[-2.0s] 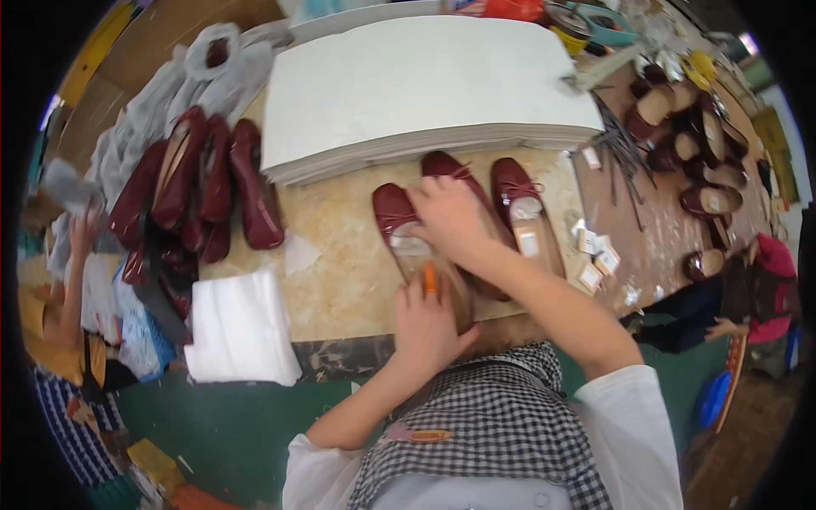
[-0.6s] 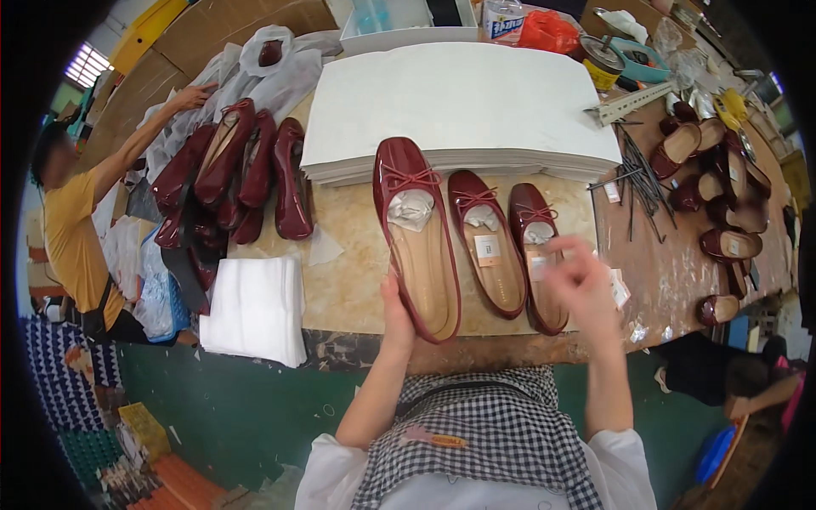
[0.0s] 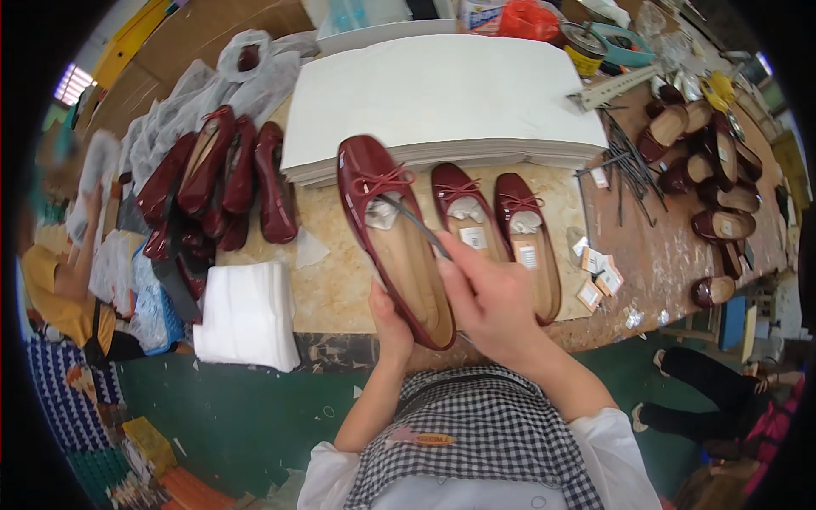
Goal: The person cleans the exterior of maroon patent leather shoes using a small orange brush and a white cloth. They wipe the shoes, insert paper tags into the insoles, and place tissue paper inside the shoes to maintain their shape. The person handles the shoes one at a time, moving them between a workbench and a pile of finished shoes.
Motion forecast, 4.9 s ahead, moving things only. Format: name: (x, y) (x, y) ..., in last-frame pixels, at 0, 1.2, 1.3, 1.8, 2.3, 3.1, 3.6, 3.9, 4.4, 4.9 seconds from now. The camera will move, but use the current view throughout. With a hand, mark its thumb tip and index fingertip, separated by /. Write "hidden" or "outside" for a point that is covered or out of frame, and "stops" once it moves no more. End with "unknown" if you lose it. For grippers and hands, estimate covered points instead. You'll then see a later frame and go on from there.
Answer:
maroon patent shoe: (393, 242) (336, 261) (336, 261) (336, 261) (336, 261) (336, 261) (336, 261) (336, 261) (209, 129) hidden
maroon patent shoe: (467, 227) (428, 227) (421, 229) (424, 244) (377, 276) (377, 276) (377, 276) (403, 248) (232, 140) hidden
maroon patent shoe: (528, 246) (528, 246) (528, 246) (528, 246) (528, 246) (439, 236) (438, 256) (451, 271) (262, 150) hidden
maroon patent shoe: (713, 291) (713, 291) (713, 291) (713, 291) (713, 291) (713, 291) (713, 291) (713, 291) (713, 291) (692, 266)
black plastic support rod: (414, 224) (325, 271) (325, 271) (325, 271) (325, 271) (325, 271) (325, 271) (325, 271) hidden hidden
black plastic support rod: hidden (484, 247) (458, 237) (443, 221) (415, 244) (377, 276) (377, 276) (400, 251) hidden hidden
black plastic support rod: hidden hidden hidden hidden (620, 204) (479, 249) (459, 240) (448, 286) hidden hidden
white tissue paper: (381, 212) (340, 237) (340, 237) (340, 237) (340, 237) (340, 237) (340, 237) hidden hidden hidden
left hand: (365, 290)/(397, 258) (389, 262)/(421, 250) (389, 262)/(413, 242) (391, 287)/(413, 262) (426, 272)/(407, 237) (425, 261)/(440, 247) (435, 282)/(447, 259) (418, 310)/(403, 275) (214, 195)/(203, 170) (339, 113)/(334, 83)
right hand: (440, 271)/(437, 239) (525, 289)/(519, 266) (499, 285)/(488, 264) (470, 258)/(465, 228) (618, 198)/(622, 201) (513, 297)/(500, 276) (469, 275)/(471, 250) (512, 287)/(507, 260) (632, 279)/(627, 266) (677, 266)/(676, 262)

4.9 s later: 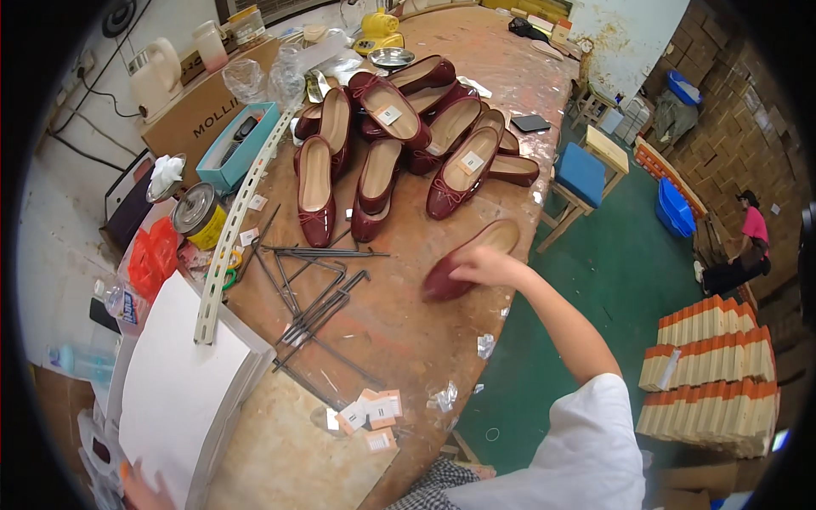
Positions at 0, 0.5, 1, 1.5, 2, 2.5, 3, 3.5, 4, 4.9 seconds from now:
maroon patent shoe: (469, 260) (396, 300) (400, 339) (376, 362) outside outside stops
maroon patent shoe: (462, 172) (425, 257) (417, 286) (428, 294) (373, 414) (285, 481) (273, 494) stops
maroon patent shoe: (488, 127) (488, 127) (428, 211) (426, 283) (330, 459) (274, 490) (289, 488) (289, 488) (295, 469) outside
white tissue paper: hidden hidden hidden hidden hidden (173, 418) (185, 386) outside (327, 468) (284, 461)
left hand: (160, 477)/(140, 464) (434, 351)/(417, 300) (440, 380)/(449, 363) (368, 370)/(337, 339) outside/(249, 477) outside (182, 395)/(158, 380) outside (392, 487)/(355, 469) (233, 439)/(220, 431)
right hand: (461, 269)/(460, 262) (408, 267)/(412, 266) (417, 252)/(422, 230) (470, 282)/(456, 269) (416, 394)/(389, 379) (317, 470)/(305, 455) (326, 482)/(304, 456) (315, 497)/(293, 482) (336, 453)/(312, 443) (324, 461)/(306, 425)

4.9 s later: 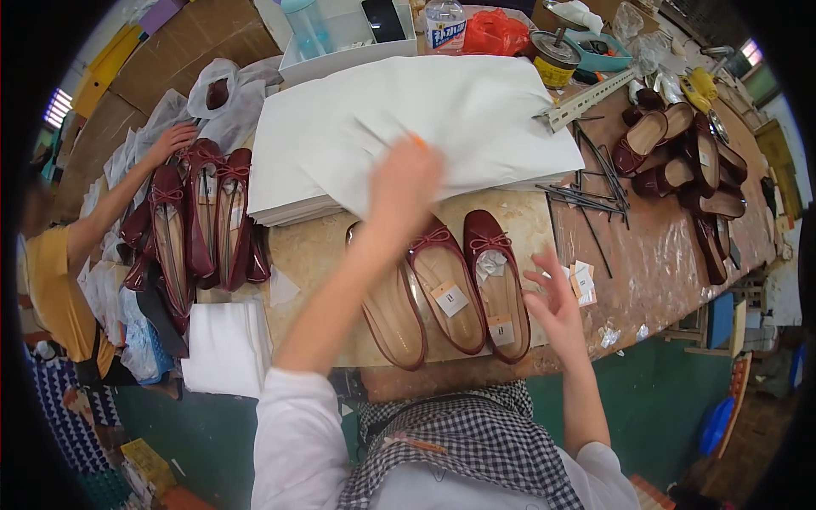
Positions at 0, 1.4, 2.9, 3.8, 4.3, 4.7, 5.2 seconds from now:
maroon patent shoe: (389, 303) (389, 303) (376, 285) (370, 289) (361, 264) (373, 289) (313, 299)
maroon patent shoe: (446, 284) (458, 299) (433, 271) (433, 271) (433, 271) (433, 271) (423, 291)
black plastic support rod: hidden hidden hidden (585, 209) (381, 266) (380, 290) (310, 308)
white tissue paper: (411, 134) hidden (429, 253) (429, 253) (429, 253) (429, 253) (417, 264)
white tissue paper: hidden (410, 128) (366, 276) (372, 255) (352, 248) (375, 263) hidden
left hand: (449, 201)/(443, 184) (475, 251)/(455, 218) (432, 360)/(421, 353) (335, 312)/(382, 297) (329, 309)/(360, 279) (342, 317)/(372, 305) (399, 302)/(397, 279)
right hand: (529, 294)/(538, 255) (454, 257)/(454, 223) (377, 274)/(366, 245) (593, 251)/(594, 242) (412, 317)/(405, 293) (418, 319)/(411, 297) (592, 241)/(595, 236)

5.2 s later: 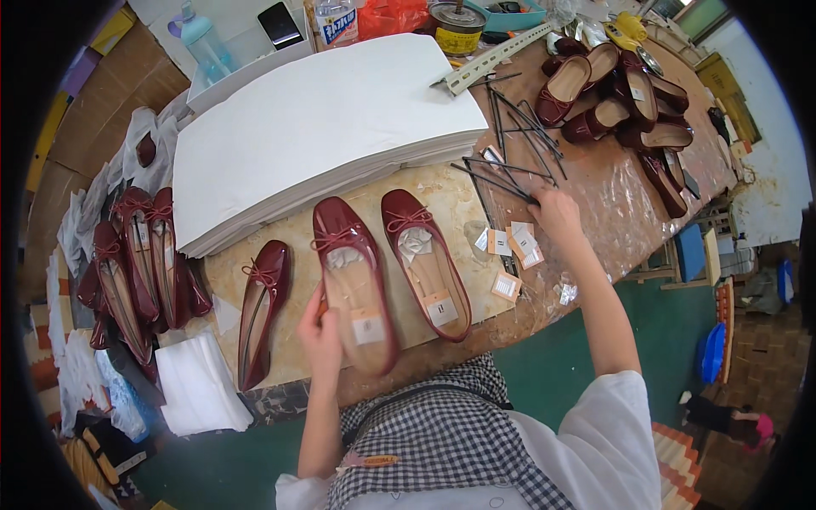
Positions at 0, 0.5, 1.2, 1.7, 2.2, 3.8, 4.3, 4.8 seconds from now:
maroon patent shoe: (261, 312) (261, 312) (261, 312) (261, 312) (261, 312) (259, 313) (132, 261) hidden
maroon patent shoe: (353, 284) (307, 283) (325, 294) (305, 309) (305, 309) (301, 304) (157, 250) hidden
maroon patent shoe: (426, 264) (426, 264) (426, 264) (426, 264) (390, 284) (333, 343) (179, 250) hidden
black plastic support rod: (497, 182) (412, 290) (325, 276) (296, 320) (296, 320) (279, 329) hidden hidden
black plastic support rod: hidden hidden hidden (513, 169) (546, 214) (323, 350) hidden hidden
white tissue paper: (414, 244) (414, 244) (414, 244) (414, 244) (384, 255) (338, 331) hidden hidden
white tissue paper: (343, 259) (293, 249) (311, 257) hidden hidden hidden hidden hidden
left hand: (336, 301)/(334, 278) (285, 311)/(327, 283) (304, 331)/(336, 296) (397, 291)/(375, 256) (348, 294)/(413, 293) (306, 343)/(290, 318) (79, 278)/(75, 272) (109, 176)/(106, 158)
right hand: (534, 201)/(536, 196) (431, 301)/(425, 290) (342, 306)/(339, 285) (534, 202)/(541, 195) (583, 227)/(575, 218) (435, 287)/(423, 273) (538, 292)/(531, 278) (575, 129)/(597, 133)

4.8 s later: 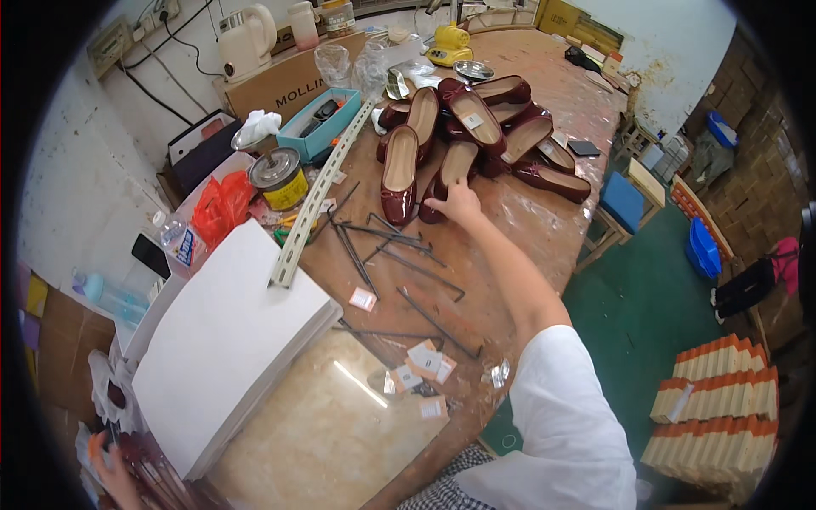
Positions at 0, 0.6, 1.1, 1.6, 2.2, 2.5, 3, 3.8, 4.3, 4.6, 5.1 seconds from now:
maroon patent shoe: (453, 172) (455, 256) (442, 265) (292, 485) (288, 504) (291, 500) outside (268, 495) (274, 500) stops
maroon patent shoe: (436, 204) (477, 280) (466, 281) (309, 475) (317, 475) (319, 475) (296, 493) (307, 487) (297, 483) stops
maroon patent shoe: (552, 181) (553, 178) (520, 250) (425, 344) (351, 430) (354, 439) stops
small paper tag: hidden hidden hidden hidden hidden hidden hidden (404, 374) (404, 374) (404, 374) (426, 359)
left hand: (108, 449)/(97, 435) (477, 303)/(454, 294) (425, 316)/(435, 302) outside/(298, 499) outside/(286, 508) (307, 483)/(285, 479) outside/(279, 497) (284, 496)/(274, 490) (368, 416)/(363, 412) (394, 391)/(389, 385) (420, 362)/(405, 357)
right hand: (429, 202)/(453, 186) (558, 206)/(557, 201) (516, 293)/(524, 285) (477, 347)/(460, 342) (377, 467)/(368, 447) (387, 435)/(371, 414) (408, 412)/(392, 394) (463, 370)/(459, 362) (406, 344)/(403, 340) (405, 349)/(405, 341) (465, 324)/(457, 320)

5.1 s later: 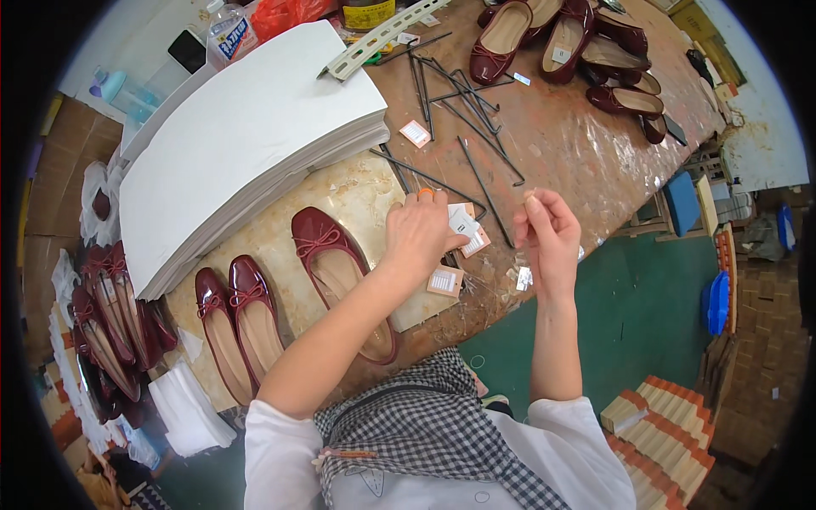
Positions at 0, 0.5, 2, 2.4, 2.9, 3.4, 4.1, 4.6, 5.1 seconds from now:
maroon patent shoe: (343, 283) (343, 283) (343, 283) (323, 301) (324, 302) (321, 304) (320, 304) (321, 304) (315, 314)
small paper tag: (462, 226) (474, 216) (437, 283) (407, 274) (376, 264) hidden hidden hidden hidden
left hand: (453, 228)/(438, 214) (450, 228)/(446, 223) (354, 332)/(346, 322) (309, 327)/(303, 308) (310, 328)/(304, 311) (301, 325)/(296, 311) (300, 327)/(297, 313) (301, 327)/(297, 314) (299, 329)/(296, 329)
right hand: (530, 201)/(521, 194) (492, 244)/(487, 240) (360, 293)/(352, 283) (334, 297)/(331, 292) (333, 297)/(333, 294) (328, 302)/(322, 296) (328, 304)/(322, 299) (324, 307)/(319, 302) (324, 309)/(315, 299)

